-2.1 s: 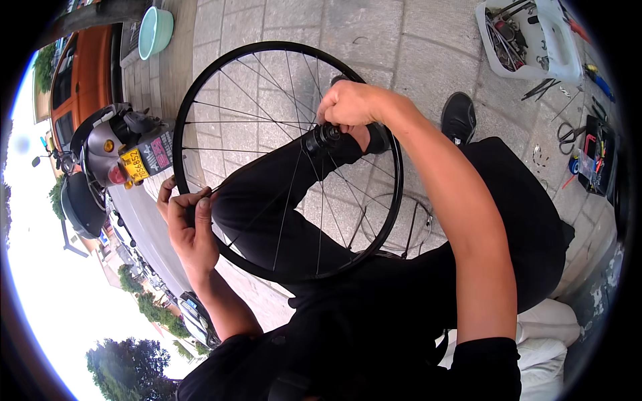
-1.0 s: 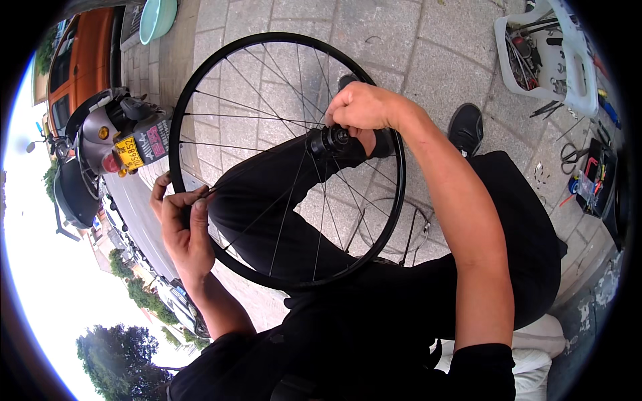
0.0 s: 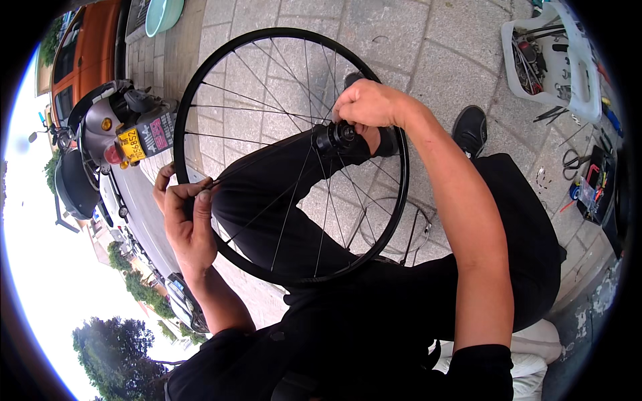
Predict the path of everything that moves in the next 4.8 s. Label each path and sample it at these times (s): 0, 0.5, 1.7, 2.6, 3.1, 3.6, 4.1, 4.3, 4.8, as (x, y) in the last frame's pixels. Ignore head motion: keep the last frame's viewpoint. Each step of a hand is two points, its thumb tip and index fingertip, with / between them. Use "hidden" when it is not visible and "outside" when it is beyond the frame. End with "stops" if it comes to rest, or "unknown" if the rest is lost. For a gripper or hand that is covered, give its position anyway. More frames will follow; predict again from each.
black bicycle wheel: (301, 151) (301, 153) (316, 229) (312, 218) (314, 208) (325, 173) (325, 178) (326, 175) (331, 167)
thin metal spoke: (271, 153) (274, 148) (311, 211) (291, 185) (300, 138) (298, 137) (301, 140) (303, 137) (310, 132)
left hand: (203, 190)/(204, 186) (207, 189)/(206, 184) (264, 210)/(255, 200) (245, 222)/(212, 203) (242, 227)/(216, 207) (247, 111)/(252, 104) (237, 113)/(247, 112) (248, 121)/(260, 117) (263, 122)/(264, 119)
right hand: (340, 116)/(338, 120) (338, 101)/(343, 105) (307, 200)/(295, 173) (259, 122)/(271, 112) (248, 111)/(257, 118) (252, 114)/(262, 112) (260, 115)/(261, 109) (275, 117)/(269, 114) (288, 118)/(280, 109)

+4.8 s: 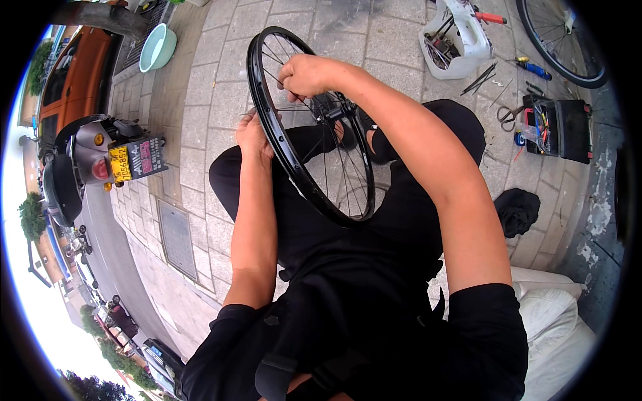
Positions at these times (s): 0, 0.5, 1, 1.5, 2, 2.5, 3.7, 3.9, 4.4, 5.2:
thin metal spoke: (301, 99) (302, 99) (310, 87) (303, 91) (298, 94) (300, 82) (311, 78) stops
left hand: (263, 106)/(262, 106) (268, 100)/(269, 97) (261, 89)/(260, 84) (269, 75)/(270, 73) (275, 69)/(280, 65) (282, 58)/(286, 60) (293, 56)/(303, 57) (297, 60)/(304, 58) (308, 61)/(309, 63) (303, 63)/(306, 65)
right hand: (289, 86)/(280, 88) (293, 87)/(287, 91) (307, 65)/(302, 62) (300, 74)/(291, 73) (297, 77)/(291, 78) (276, 45)/(279, 42) (296, 35)/(296, 36) (297, 36)/(297, 41) (302, 32)/(302, 28) (303, 24)/(303, 24)

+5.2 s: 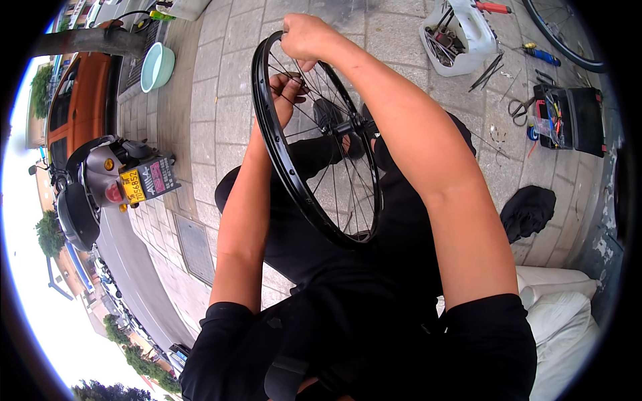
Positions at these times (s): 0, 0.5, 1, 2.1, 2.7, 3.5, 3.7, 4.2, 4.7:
left hand: (296, 79)/(300, 80) (297, 79)/(300, 81) (296, 78)/(300, 80) (302, 77)/(298, 80) (296, 68)/(299, 73) (295, 69)/(299, 62) (299, 64)/(307, 59) (304, 69)/(309, 62) (303, 64)/(305, 67)
right hand: (290, 39)/(290, 37) (287, 48)/(283, 42) (289, 49)/(284, 42) (297, 48)/(294, 51) (302, 44)/(300, 52) (302, 50)/(305, 50) (299, 46)/(303, 50) (299, 41)/(299, 44) (296, 39)/(301, 45)

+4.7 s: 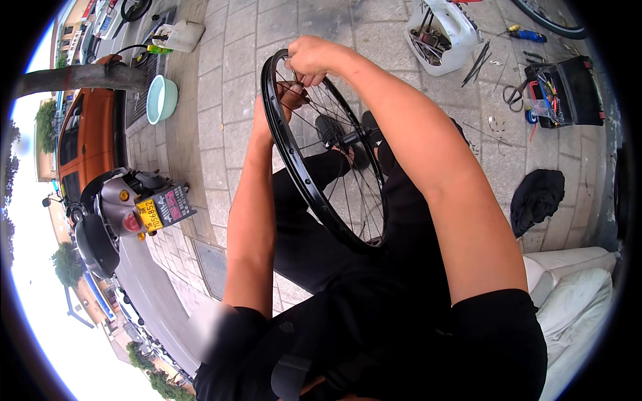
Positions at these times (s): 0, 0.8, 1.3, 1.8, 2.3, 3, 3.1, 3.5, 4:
black bicycle wheel: (329, 148) (327, 149) (329, 148) (332, 145) (339, 143) (314, 146) (313, 146) (331, 142) (327, 141)
thin metal spoke: (313, 105) (310, 108) (313, 108) (319, 108) (337, 108) (366, 118) (383, 108) (483, 121) hidden
left hand: (299, 85)/(301, 88) (297, 98)/(298, 97) (291, 110)/(295, 111) (299, 139)/(306, 136) (311, 137)/(317, 135) (291, 138)/(292, 139) (258, 139)/(263, 131) (268, 122)/(243, 103) (245, 117)/(230, 96)
right hand: (288, 63)/(294, 68) (277, 74)/(283, 78) (281, 75)/(286, 80) (295, 82)/(294, 83) (335, 87)/(334, 84) (388, 105)/(387, 104) (412, 96)/(409, 95) (495, 153)/(493, 155) (459, 200)/(459, 207)

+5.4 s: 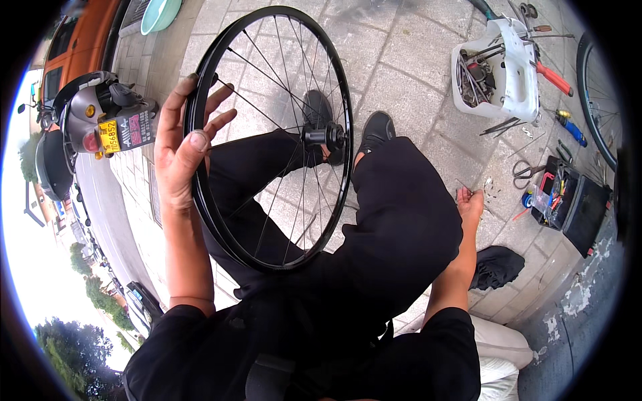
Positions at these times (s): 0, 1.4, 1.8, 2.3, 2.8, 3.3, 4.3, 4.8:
black bicycle wheel: (281, 137) (280, 153) (279, 153) (275, 154) (271, 154) (277, 137) stops
thin metal spoke: (463, 187) (374, 204) (367, 201) (331, 203) (315, 193) (312, 158) (299, 164) (283, 167)
left hand: (201, 128)/(195, 74) (177, 145)/(177, 95) (178, 146)/(177, 96) (179, 145)/(178, 95) (179, 144)/(178, 92) (272, 128)/(279, 120) (289, 128)/(294, 125) (283, 132)/(284, 133)
right hand: (475, 190)/(471, 191) (401, 131)/(391, 123) (400, 131)/(387, 121) (376, 135)/(369, 127) (369, 129)/(363, 122) (369, 122)/(363, 117) (368, 121)/(363, 116) (352, 123)/(348, 114)

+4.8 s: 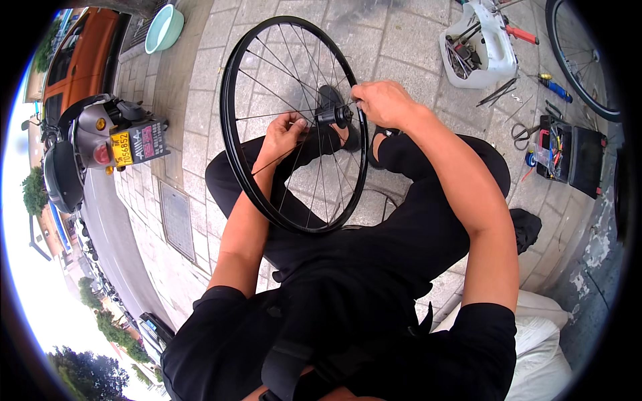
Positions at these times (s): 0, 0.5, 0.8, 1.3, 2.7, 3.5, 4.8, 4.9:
black bicycle wheel: (301, 122) (301, 122) (302, 122) (298, 124) (298, 122) (315, 120) (300, 118) (299, 119)
thin metal spoke: (331, 111) (349, 101) (330, 107) (288, 127) (295, 135) (297, 119) (290, 107) (288, 108)
left hand: (304, 121)/(304, 122) (289, 126)/(289, 128) (278, 129)/(277, 131) (255, 142)/(255, 142) (272, 145)/(272, 141) (270, 126)/(271, 123) (286, 120)/(286, 118) (283, 118)/(283, 116)
right hand: (367, 100)/(362, 94) (386, 92)/(387, 91) (371, 96)/(373, 96) (344, 121)/(341, 103) (334, 119)/(338, 96) (352, 122)/(358, 98) (345, 124)/(347, 101) (345, 124)/(346, 101)

